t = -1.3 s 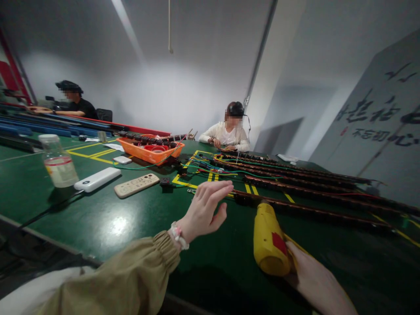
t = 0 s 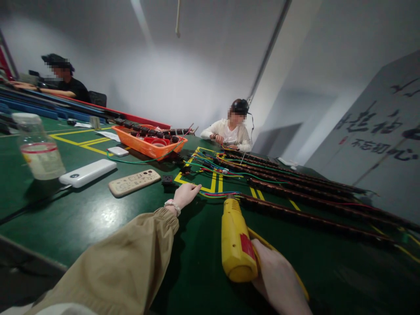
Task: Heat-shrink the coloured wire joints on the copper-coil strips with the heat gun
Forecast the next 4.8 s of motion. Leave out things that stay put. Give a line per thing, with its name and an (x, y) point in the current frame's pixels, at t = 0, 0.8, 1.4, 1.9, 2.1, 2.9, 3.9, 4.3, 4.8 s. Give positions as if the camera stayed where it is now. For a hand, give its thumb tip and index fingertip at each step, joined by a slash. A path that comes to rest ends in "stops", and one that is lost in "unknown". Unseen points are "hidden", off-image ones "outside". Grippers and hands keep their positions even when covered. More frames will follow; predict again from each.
yellow heat gun: (238, 244) (229, 240) (205, 240) (211, 243) (226, 245) (252, 242) (252, 243) (242, 244) (222, 242)
left hand: (202, 185)/(197, 196) (201, 185)/(196, 195) (199, 183)/(194, 193) (199, 183)/(191, 192) (199, 183)/(192, 192) (202, 189)/(195, 197) (205, 198)/(203, 198) (202, 194)/(203, 195) (201, 194)/(202, 190)
right hand: (255, 268)/(246, 247) (236, 230)/(229, 223) (217, 222)/(213, 218) (223, 226)/(218, 223) (236, 228)/(230, 225) (262, 231)/(253, 221) (266, 235)/(256, 204) (256, 233)/(243, 203) (236, 228)/(223, 198)

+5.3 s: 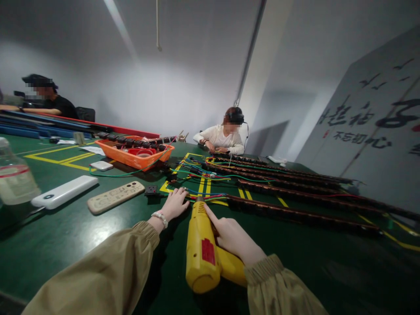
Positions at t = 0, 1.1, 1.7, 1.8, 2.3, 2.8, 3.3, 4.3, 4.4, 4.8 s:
yellow heat gun: (204, 250) (204, 257) (200, 268) (199, 267) (231, 253) (240, 253) (237, 251) (194, 254) (187, 256) (183, 255)
left hand: (189, 201)/(190, 196) (189, 196)/(186, 206) (189, 195)/(183, 207) (188, 195)/(181, 206) (188, 194)/(177, 205) (185, 189)/(182, 201) (186, 189)/(182, 201) (187, 191)/(182, 203) (186, 191)/(182, 202) (184, 188)/(180, 198)
right hand: (222, 235)/(206, 204) (220, 241)/(202, 209) (212, 241)/(195, 210) (212, 241)/(195, 210) (241, 236)/(227, 206) (245, 234)/(235, 206) (243, 236)/(236, 206) (209, 235)/(195, 204) (203, 235)/(190, 204) (201, 236)/(187, 205)

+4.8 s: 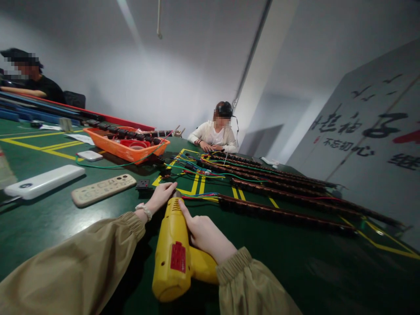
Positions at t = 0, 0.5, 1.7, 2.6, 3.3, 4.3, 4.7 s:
yellow heat gun: (174, 251) (188, 252) (216, 246) (170, 250) (197, 251) (224, 244) (223, 245)
right hand: (193, 232)/(181, 201) (206, 234)/(194, 201) (225, 232)/(221, 202) (190, 229)/(179, 198) (211, 236)/(202, 203) (235, 231)/(228, 203) (232, 231)/(228, 202)

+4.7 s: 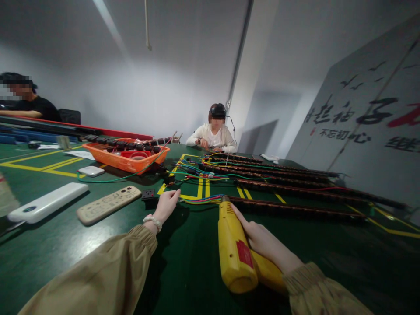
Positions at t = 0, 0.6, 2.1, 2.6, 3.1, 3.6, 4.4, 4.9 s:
yellow heat gun: (237, 249) (204, 259) (215, 259) (239, 249) (241, 250) (224, 251) (185, 260) (191, 259)
left hand: (181, 190)/(176, 202) (180, 190)/(176, 202) (181, 188)/(175, 201) (182, 188)/(176, 201) (184, 200)/(175, 208) (183, 198)/(177, 208) (181, 193)/(177, 203) (181, 194)/(177, 204)
right hand: (244, 233)/(236, 204) (216, 238)/(202, 207) (226, 240)/(213, 208) (251, 235)/(240, 205) (247, 235)/(240, 206) (230, 235)/(222, 204) (201, 238)/(186, 208) (206, 241)/(191, 207)

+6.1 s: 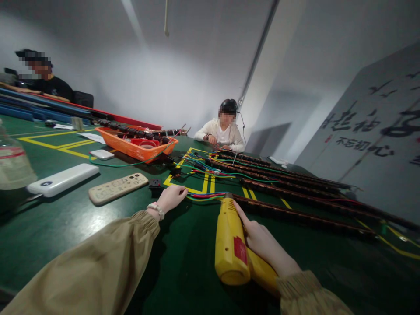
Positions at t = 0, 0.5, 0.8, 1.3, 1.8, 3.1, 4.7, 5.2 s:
yellow heat gun: (233, 244) (226, 247) (204, 250) (190, 248) (192, 249) (237, 244) hidden (188, 248)
right hand: (246, 232)/(237, 202) (234, 234)/(229, 202) (220, 234)/(207, 201) (207, 230)/(195, 198) (207, 232)/(195, 199) (246, 235)/(240, 204) unknown

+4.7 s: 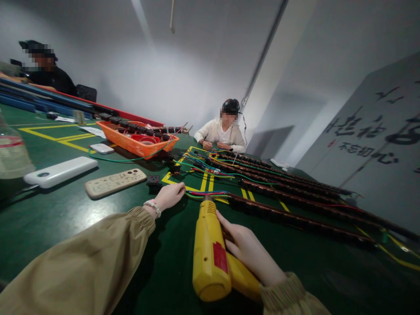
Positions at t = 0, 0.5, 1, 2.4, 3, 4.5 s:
yellow heat gun: hidden (182, 247) (185, 247) (231, 241) (198, 251) (202, 255)
left hand: (186, 190)/(184, 192) (186, 186)/(183, 193) (188, 186)/(185, 194) (184, 188)/(181, 191) (186, 188)/(183, 193) (186, 192)/(180, 200)

